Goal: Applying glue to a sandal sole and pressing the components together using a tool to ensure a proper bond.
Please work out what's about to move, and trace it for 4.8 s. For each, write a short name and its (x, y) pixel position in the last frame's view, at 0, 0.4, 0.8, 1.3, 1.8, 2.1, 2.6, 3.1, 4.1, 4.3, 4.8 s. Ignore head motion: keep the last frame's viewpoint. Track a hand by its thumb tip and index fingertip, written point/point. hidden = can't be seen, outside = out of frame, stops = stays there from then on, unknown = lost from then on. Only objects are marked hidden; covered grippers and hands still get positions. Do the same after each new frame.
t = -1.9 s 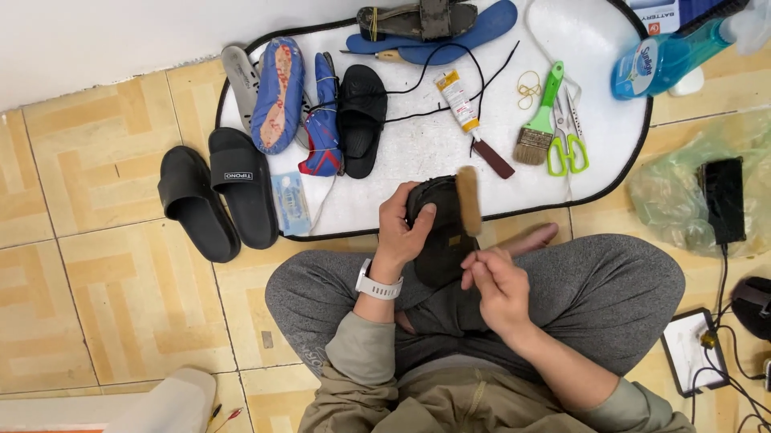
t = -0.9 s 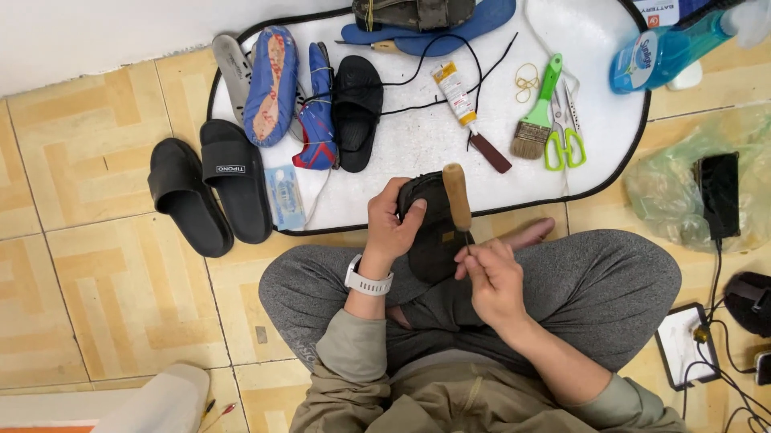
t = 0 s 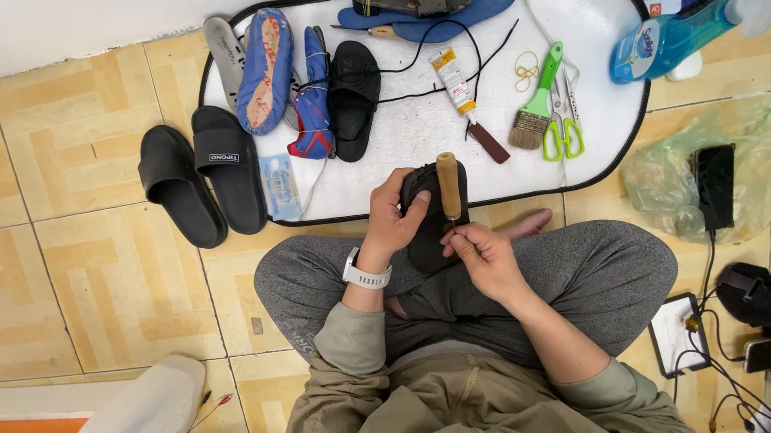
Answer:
wooden-handled awl: (449, 194) (457, 202) (493, 253) (546, 328) (486, 242) (453, 222) (465, 206) (461, 211) (504, 263) (457, 219) (452, 220)
left hand: (423, 189)/(427, 180) (422, 193)/(427, 176) (429, 196)/(430, 179) (430, 213)/(429, 187) (431, 206)/(432, 181) (432, 217)/(435, 183) (431, 216)/(437, 176) (434, 216)/(438, 177) (430, 216)/(433, 179) (431, 215)/(434, 181) (427, 225)/(433, 184)
right hand: (455, 236)/(442, 248) (468, 245)/(454, 253) (478, 261)/(464, 268) (497, 283)/(486, 283) (491, 257)/(476, 272) (472, 256)/(461, 263) (472, 243)/(463, 266) (465, 246)/(455, 259) (485, 278)/(466, 287) (468, 261)/(455, 278) (463, 262)/(454, 264)

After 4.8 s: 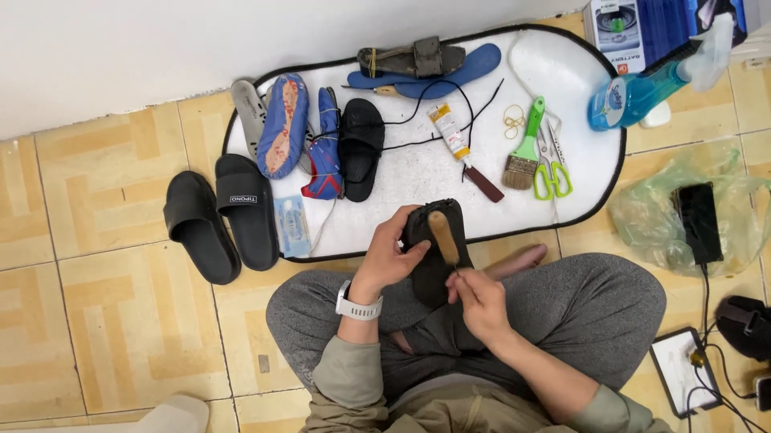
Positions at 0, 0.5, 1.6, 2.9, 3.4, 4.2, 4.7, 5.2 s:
black strapped sandal: (435, 253) (441, 248) (433, 254) (423, 278) (419, 272) (424, 267) (428, 257) (428, 252)
wooden-handled awl: (446, 244) (516, 348) (456, 242) (465, 247) (523, 326) (510, 278) (477, 237) (463, 207)
left hand: (423, 248)/(427, 211) (422, 245)/(424, 208) (423, 238)/(423, 215) (438, 244)/(439, 219) (433, 244)/(433, 216) (427, 246)/(429, 211) (430, 228)/(421, 199) (430, 207)/(421, 178)
right hand: (457, 282)/(449, 284) (476, 314)/(463, 316) (469, 277)/(454, 273) (505, 260)/(500, 267) (503, 307)/(490, 299) (490, 310)/(478, 310) (474, 291)/(458, 296) (465, 272)/(450, 278)

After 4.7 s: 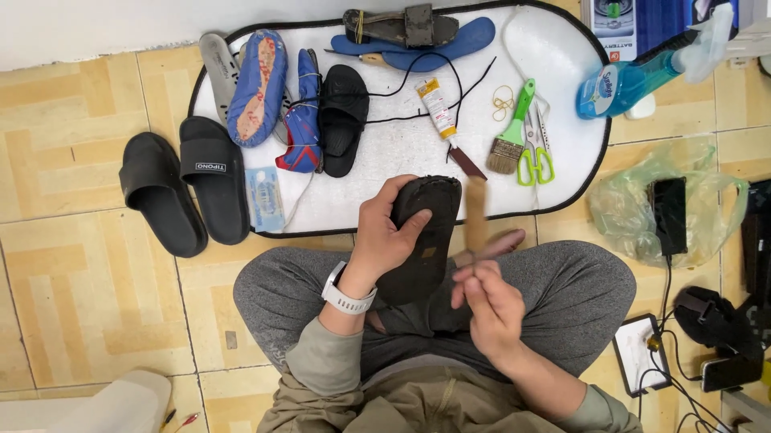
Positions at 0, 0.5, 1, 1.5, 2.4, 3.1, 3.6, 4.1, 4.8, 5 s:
black strapped sandal: (424, 241) (425, 235) (424, 237) (429, 238) (423, 256) (417, 257) (414, 255) (402, 183) (406, 160) (411, 165)
wooden-handled awl: (475, 223) (463, 190) (445, 193) (554, 309) (465, 226) (537, 319) (512, 260) (493, 101) (473, 103) (473, 103)
left hand: (428, 210)/(421, 179) (430, 187)/(422, 155) (432, 199)/(427, 164) (437, 203)/(430, 164) (436, 224)/(442, 190) (427, 236)/(439, 198) (427, 225)/(434, 191) (400, 198)/(384, 174) (407, 187)/(396, 175) (416, 188)/(409, 177)
right hand: (469, 278)/(451, 282) (460, 258)/(444, 263) (466, 251)/(454, 257) (499, 278)/(478, 283) (514, 235)/(505, 242) (548, 259)/(548, 255) (559, 244)/(542, 250) (518, 141)/(510, 150) (513, 95)/(513, 94) (513, 88)/(514, 87)

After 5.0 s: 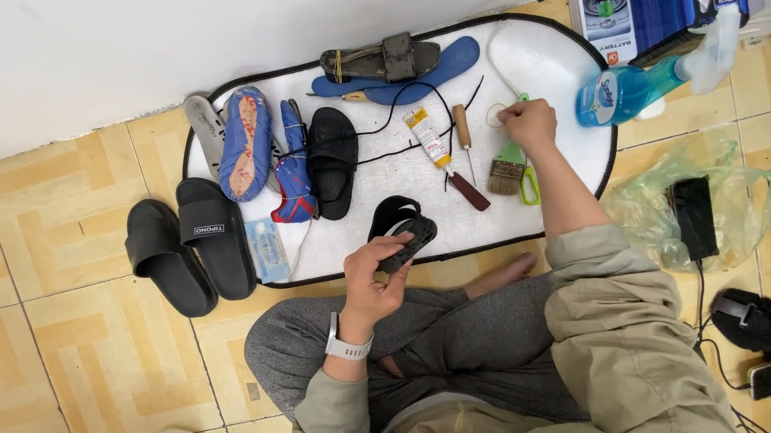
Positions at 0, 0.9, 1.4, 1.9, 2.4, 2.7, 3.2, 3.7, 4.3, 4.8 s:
black strapped sandal: (401, 233) (442, 332) (353, 361) (402, 304) (391, 287) (416, 288) (409, 297) (431, 297) (377, 296) (427, 276)
yellow rubber band: (499, 118) (470, 227) (438, 346) (440, 288) (442, 281) (436, 281) (406, 288) (478, 295) (447, 285) (426, 278)
left hand: (409, 255)/(400, 247) (441, 335)/(437, 321) (438, 341)/(442, 336) (433, 304)/(420, 283) (444, 282)/(454, 278) (433, 291)/(425, 287) (375, 290)/(344, 283) (439, 315)/(421, 317) (423, 310)/(459, 295) (418, 282)/(390, 261)
right hand: (505, 118)/(505, 116) (548, 278)/(517, 259) (452, 362)/(436, 316) (453, 292)/(432, 264) (457, 298)/(439, 251) (471, 306)/(465, 240) (552, 315)/(529, 310) (474, 346)/(444, 258) (441, 306)/(440, 274) (442, 290)/(441, 264)

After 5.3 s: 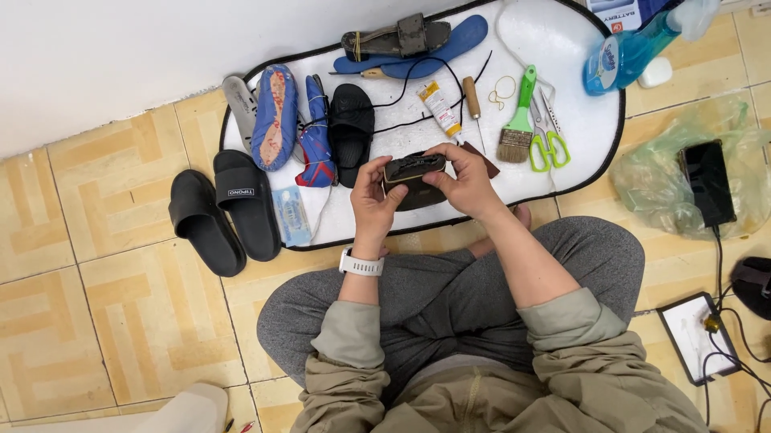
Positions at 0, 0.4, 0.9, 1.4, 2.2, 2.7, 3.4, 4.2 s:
black strapped sandal: (416, 179) (413, 182) (412, 181) (417, 177) (411, 188) (389, 186) (376, 199) (352, 200)
yellow rubber band: (410, 179) (410, 181) (411, 182) (416, 189) (410, 182) (376, 161) (424, 191) hidden
yellow rubber band: (496, 99) (496, 99) (496, 99) (495, 93) (483, 94) (458, 121) (418, 162) (407, 196)
left hand: (410, 184)/(389, 158) (396, 179)/(391, 162) (389, 180)/(392, 160) (417, 191)/(406, 170) (416, 189)/(396, 152) (372, 175)/(352, 151) (409, 211)/(405, 176) (387, 208)/(393, 188)
right hand: (421, 177)/(423, 161) (421, 182)/(420, 166) (422, 187)/(419, 167) (502, 110)/(507, 99) (495, 91)/(497, 94) (530, 90)/(518, 102) (443, 220)/(420, 159) (439, 230)/(418, 168)

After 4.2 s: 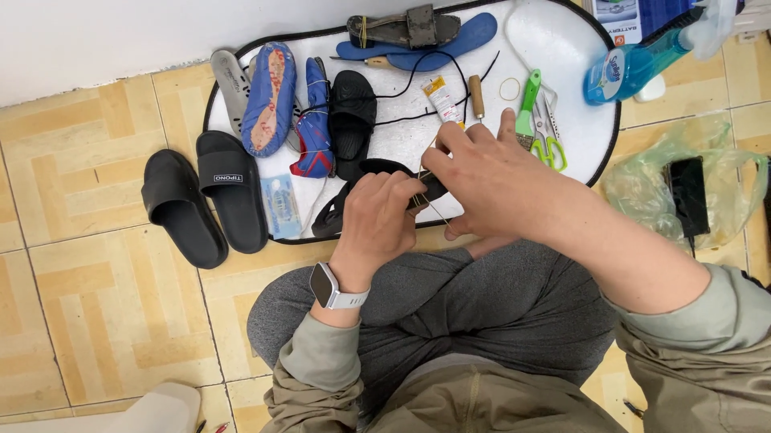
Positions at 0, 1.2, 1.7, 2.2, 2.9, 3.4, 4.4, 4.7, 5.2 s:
black strapped sandal: (371, 196) (391, 191) (389, 193) (384, 200) (396, 196) (401, 202) (407, 191) (404, 199) (412, 211)
yellow rubber band: hidden (396, 190) (371, 174) hidden hidden (403, 175) (396, 177) (393, 186) (403, 199)
yellow rubber band: (430, 195) (427, 161) (432, 154) (433, 197) (422, 193) (405, 184) (411, 205) (419, 200) (446, 224)
left hand: (406, 205)/(420, 185) (388, 196)/(358, 190) (358, 190)/(313, 188) (430, 205)/(420, 208) (417, 194)/(431, 160) (403, 188)/(369, 148) (396, 193)/(345, 170) (387, 205)/(335, 174) (396, 214)/(356, 175)
right hand: (458, 231)/(441, 165) (505, 179)/(506, 174) (505, 141)/(452, 112) (432, 252)/(412, 189) (421, 209)/(443, 193) (464, 173)/(477, 184) (480, 197)/(470, 207) (474, 187)/(486, 197) (544, 228)/(521, 249)

